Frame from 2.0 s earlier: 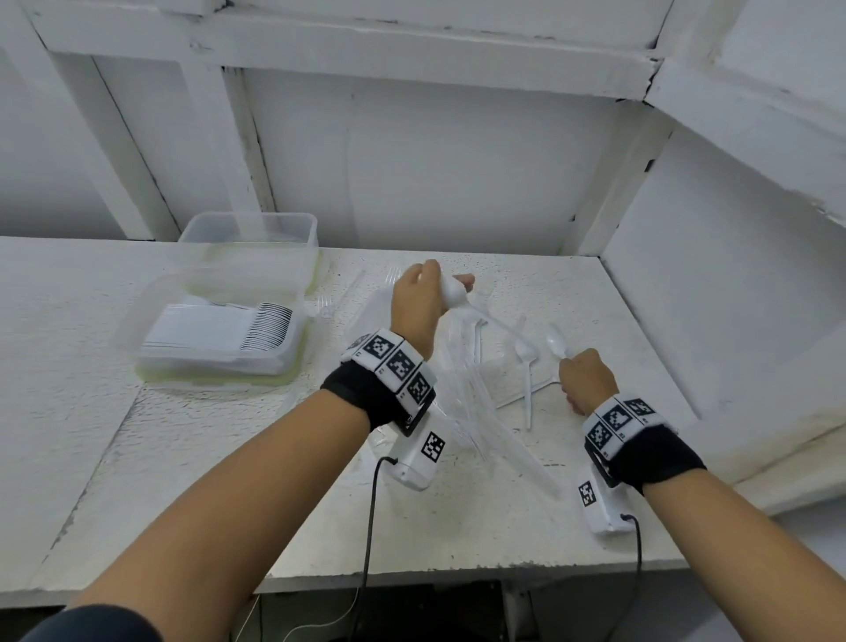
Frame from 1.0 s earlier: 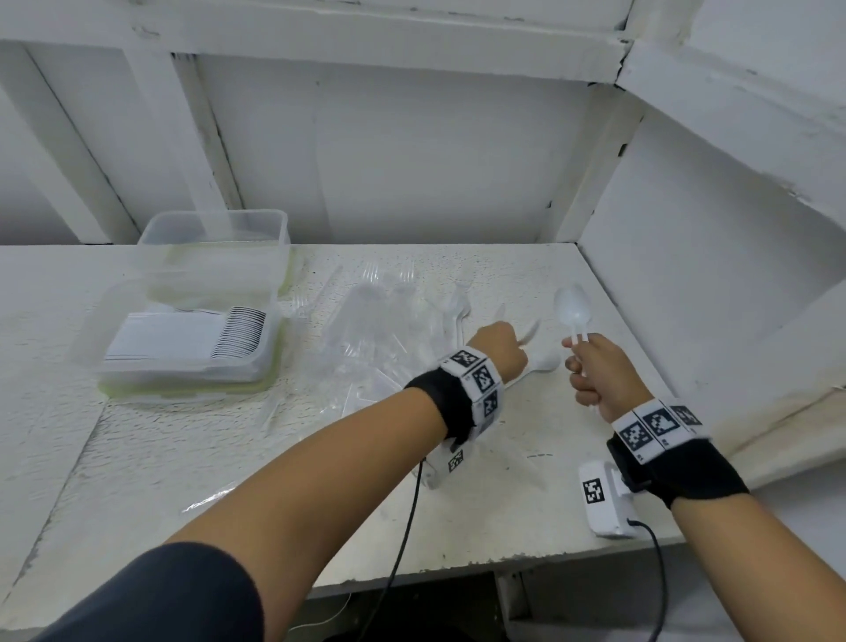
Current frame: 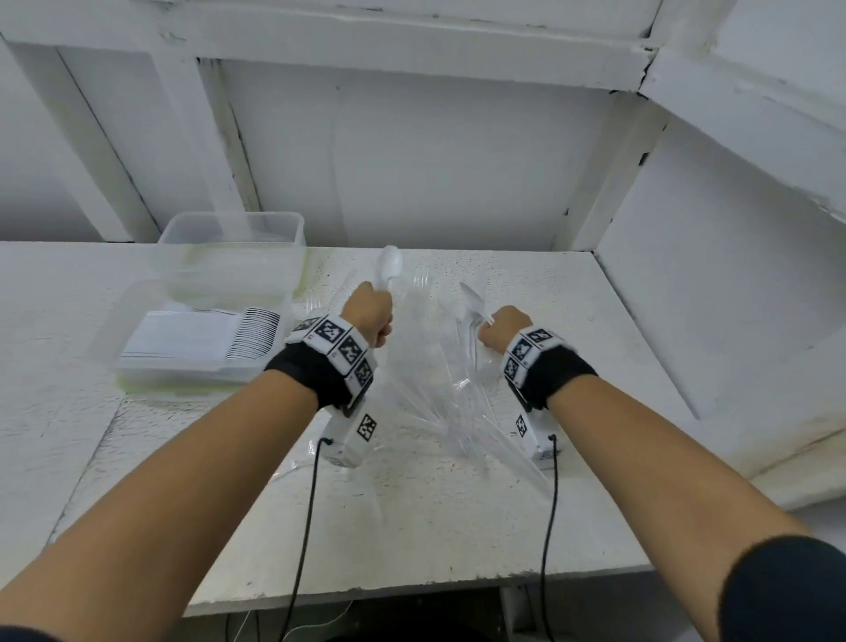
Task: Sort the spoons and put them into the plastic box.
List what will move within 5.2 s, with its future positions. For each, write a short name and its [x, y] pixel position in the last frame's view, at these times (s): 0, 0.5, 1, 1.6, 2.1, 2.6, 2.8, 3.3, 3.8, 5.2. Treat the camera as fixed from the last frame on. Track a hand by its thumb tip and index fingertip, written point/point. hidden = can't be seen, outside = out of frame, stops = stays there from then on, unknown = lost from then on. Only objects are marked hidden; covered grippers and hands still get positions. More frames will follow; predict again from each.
bunch of white plastic spoons: [478, 307] [469, 306] [512, 296] [558, 299] [564, 294] [482, 271] [451, 275] [404, 289] [398, 281] [375, 303]
white plastic spoons: [386, 274] [384, 283] [468, 291] [511, 324] [492, 289] [393, 327] [348, 328] [336, 349] [332, 349] [332, 365]
left hand: [384, 299]/[389, 296] [380, 312]/[381, 309] [451, 321]/[451, 327] [496, 343]/[494, 348] [483, 313]/[485, 308] [404, 336]/[405, 347] [363, 323]/[370, 341] [343, 341]/[364, 351] [341, 347]/[367, 350] [330, 313]/[342, 333]
right hand: [474, 318]/[488, 337] [468, 336]/[478, 331] [506, 313]/[506, 322] [548, 317]/[535, 326] [548, 312]/[535, 309] [450, 280]/[451, 289] [420, 292]/[424, 298] [377, 306]/[374, 303] [372, 294]/[367, 303] [370, 320]/[362, 324]

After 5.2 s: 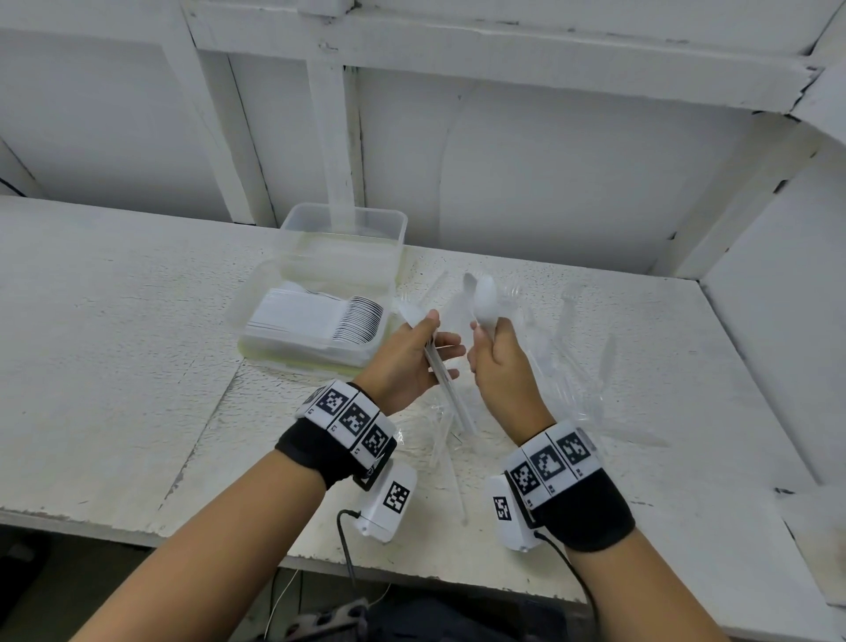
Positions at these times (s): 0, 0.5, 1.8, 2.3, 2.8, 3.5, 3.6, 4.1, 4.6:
bunch of white plastic spoons: [484, 307] [430, 356] [429, 344] [429, 339] [424, 340] [414, 335] [408, 336] [406, 345] [405, 364]
left hand: [438, 311]/[448, 331] [435, 319]/[457, 326] [424, 306]/[454, 324] [442, 311]/[463, 346] [431, 306]/[457, 332] [408, 329]/[434, 340] [402, 329]/[430, 337] [401, 337]/[425, 346] [406, 353]/[431, 367]
right hand: [477, 323]/[467, 325] [449, 342]/[443, 353] [447, 355]/[434, 323] [435, 352]/[426, 321] [424, 362]/[421, 335] [419, 338]/[404, 317] [418, 335]/[400, 321] [439, 303]/[433, 292] [430, 306]/[418, 300]

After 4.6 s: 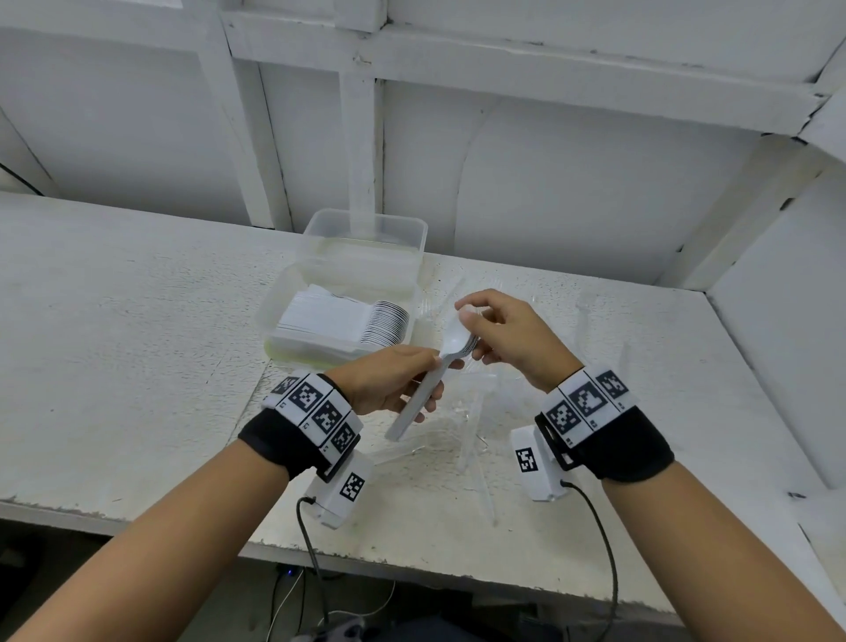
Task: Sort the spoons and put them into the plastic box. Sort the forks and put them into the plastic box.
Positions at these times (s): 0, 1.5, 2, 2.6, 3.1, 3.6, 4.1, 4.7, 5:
bunch of white plastic spoons: [439, 367] [372, 240] [343, 292] hidden hidden hidden hidden hidden hidden
bunch of clear plastic forks: hidden hidden hidden hidden hidden hidden [393, 418] [482, 363] [516, 373]
left hand: [440, 356]/[464, 370] [329, 302]/[335, 295] [324, 300]/[323, 312] [265, 290]/[270, 284] [329, 299]/[335, 296] [406, 434]/[398, 430] [380, 418]/[385, 424] [481, 371]/[473, 372] [512, 382]/[501, 377]
right hand: [465, 311]/[453, 305] [365, 245]/[367, 229] [356, 292]/[360, 293] [360, 291]/[360, 303] [414, 312]/[406, 300] [503, 432]/[492, 418] [468, 444]/[485, 449] [590, 397]/[585, 414] [592, 414]/[583, 424]

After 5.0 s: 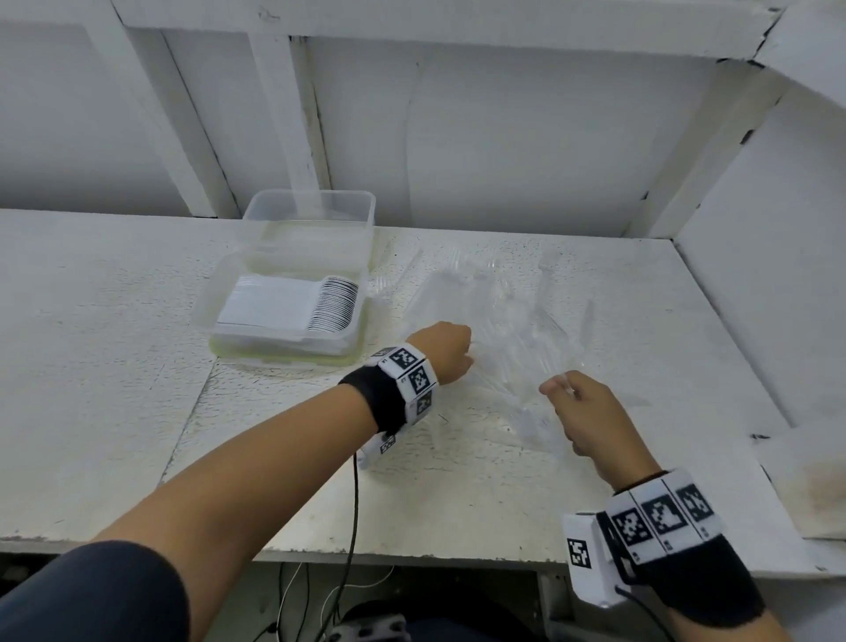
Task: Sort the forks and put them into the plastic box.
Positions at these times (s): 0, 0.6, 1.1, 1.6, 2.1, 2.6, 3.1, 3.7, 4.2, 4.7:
bunch of clear plastic forks: [473, 344] [370, 327] [379, 336] [353, 348] [383, 348] [425, 343] [375, 349] [342, 331] [336, 335] [324, 324]
clear plastic forks: [539, 364] [465, 385] [493, 382] [493, 409] [462, 425] [475, 429] [467, 367] [488, 250] [481, 290] [478, 331]
left hand: [469, 354]/[459, 350] [367, 338]/[384, 337] [374, 351]/[391, 347] [338, 362]/[352, 374] [383, 358]/[375, 369] [431, 371]/[413, 372] [374, 360]/[378, 376] [358, 340]/[362, 350] [363, 342]/[365, 343] [350, 332]/[356, 321]
right hand: [548, 380]/[540, 390] [488, 390]/[489, 386] [502, 377]/[513, 391] [519, 412]/[502, 416] [469, 430]/[471, 427] [494, 446]/[503, 448] [471, 377]/[498, 378] [464, 272]/[439, 280] [459, 298]/[432, 317] [457, 319]/[450, 332]

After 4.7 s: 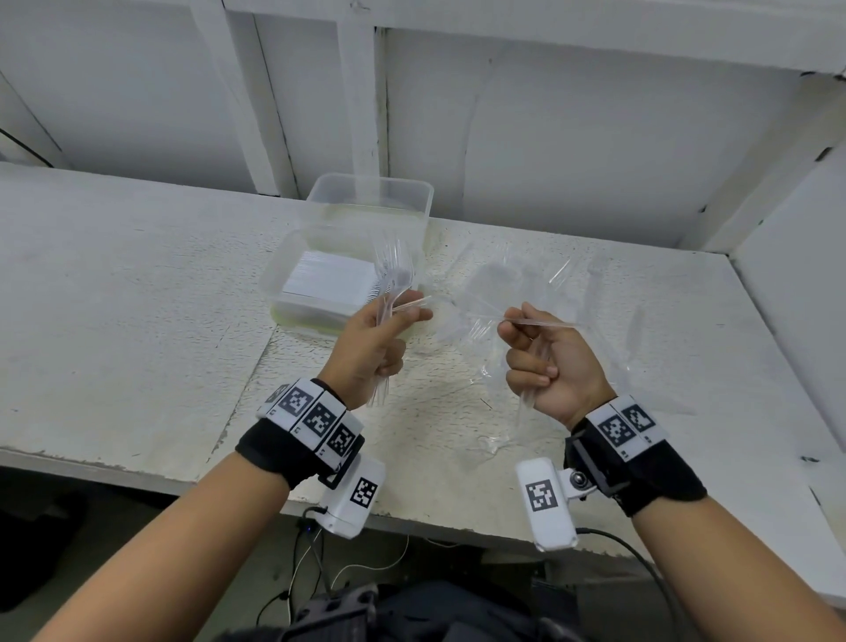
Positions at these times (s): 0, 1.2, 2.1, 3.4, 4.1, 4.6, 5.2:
bunch of clear plastic forks: [390, 299] [396, 299] [412, 303] [434, 305] [430, 307] [433, 318] [421, 336]
clear plastic forks: [542, 318] [451, 316] [460, 350] hidden hidden hidden hidden
left hand: [413, 310]/[420, 300] [418, 307]/[419, 315] [429, 303]/[447, 299] [436, 322]/[454, 331] [435, 308]/[460, 341] [425, 269]/[447, 305] [379, 252]/[381, 276]
right hand: [522, 305]/[514, 316] [463, 329]/[466, 327] [453, 336]/[439, 365] [445, 314]/[435, 311] [439, 325]/[431, 307] [436, 330]/[437, 361] [436, 325]/[417, 353]

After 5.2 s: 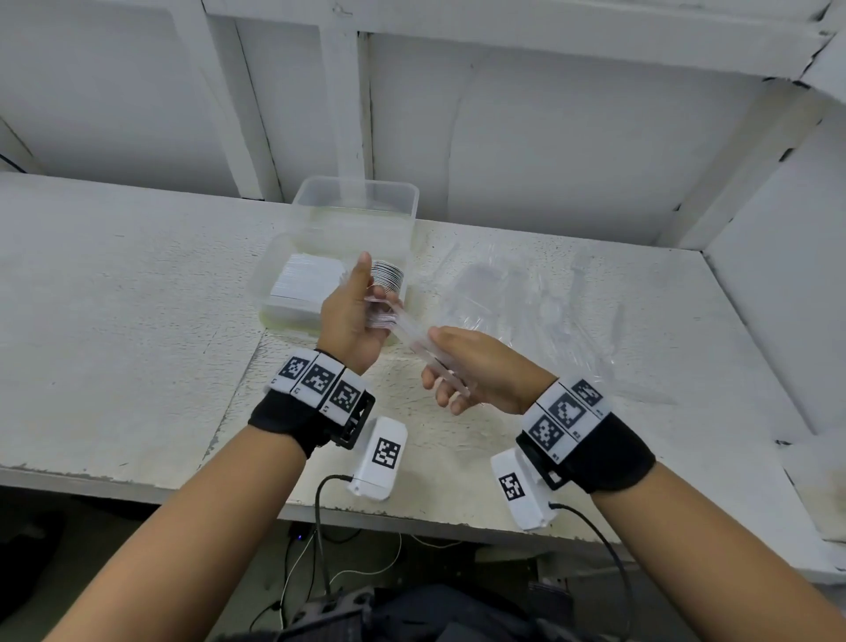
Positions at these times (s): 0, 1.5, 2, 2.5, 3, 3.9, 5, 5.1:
bunch of clear plastic forks: [412, 335] [387, 256] [361, 173] [344, 217] [331, 229] hidden hidden hidden
left hand: [368, 253]/[371, 277] [349, 207]/[359, 224] [316, 135]/[337, 170] [298, 197]/[291, 213] [294, 207]/[293, 218] [327, 189]/[334, 201] [401, 395]/[416, 385] [394, 383]/[412, 378]
right hand: [427, 324]/[409, 352] [436, 296]/[422, 258] [385, 167]/[387, 161] [361, 207]/[369, 204] [355, 222]/[355, 228] [422, 240]/[409, 229] [516, 447]/[496, 428] [514, 457]/[506, 441]

